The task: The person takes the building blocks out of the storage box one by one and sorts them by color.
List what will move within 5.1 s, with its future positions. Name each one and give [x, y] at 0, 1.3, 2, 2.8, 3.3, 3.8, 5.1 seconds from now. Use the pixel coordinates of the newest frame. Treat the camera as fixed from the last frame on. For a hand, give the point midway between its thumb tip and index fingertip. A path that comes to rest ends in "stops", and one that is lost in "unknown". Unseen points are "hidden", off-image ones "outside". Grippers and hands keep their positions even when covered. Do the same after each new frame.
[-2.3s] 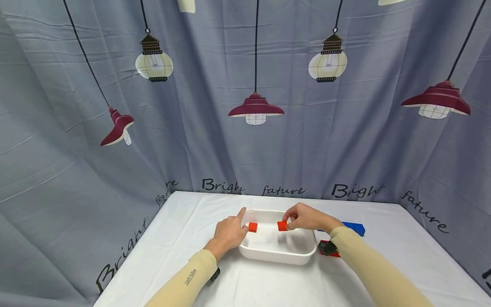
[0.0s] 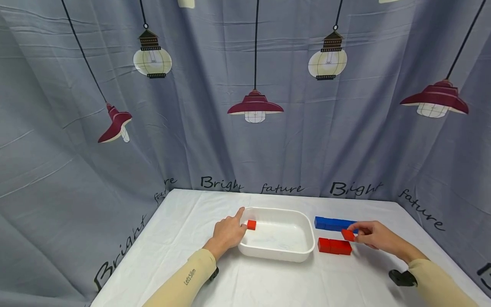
small red cube block: [348, 235] [355, 248] stops
right hand: [357, 235] [364, 248] [362, 249] [345, 232] [331, 223] [312, 216] [278, 214]

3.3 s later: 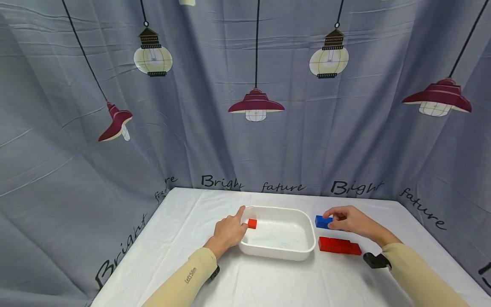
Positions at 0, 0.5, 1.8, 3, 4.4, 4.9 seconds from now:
right hand: [332, 222] [313, 215] [279, 213] [265, 222] [262, 227] [262, 227]

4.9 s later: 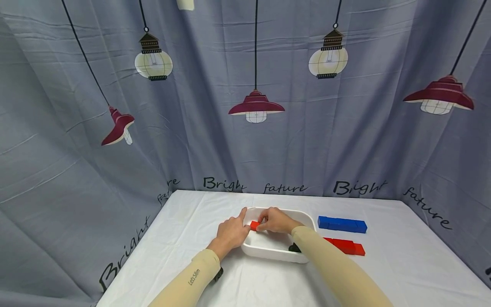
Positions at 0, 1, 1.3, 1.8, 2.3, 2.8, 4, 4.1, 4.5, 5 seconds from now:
small red cube block: [254, 225] [256, 228] [257, 229] [261, 227] [267, 222] [282, 218] [330, 224] [333, 224] [346, 227] [361, 237]
right hand: [264, 228] [265, 230] [267, 231] [271, 229] [278, 224] [291, 218] [340, 224] [343, 224] [356, 229] [372, 238]

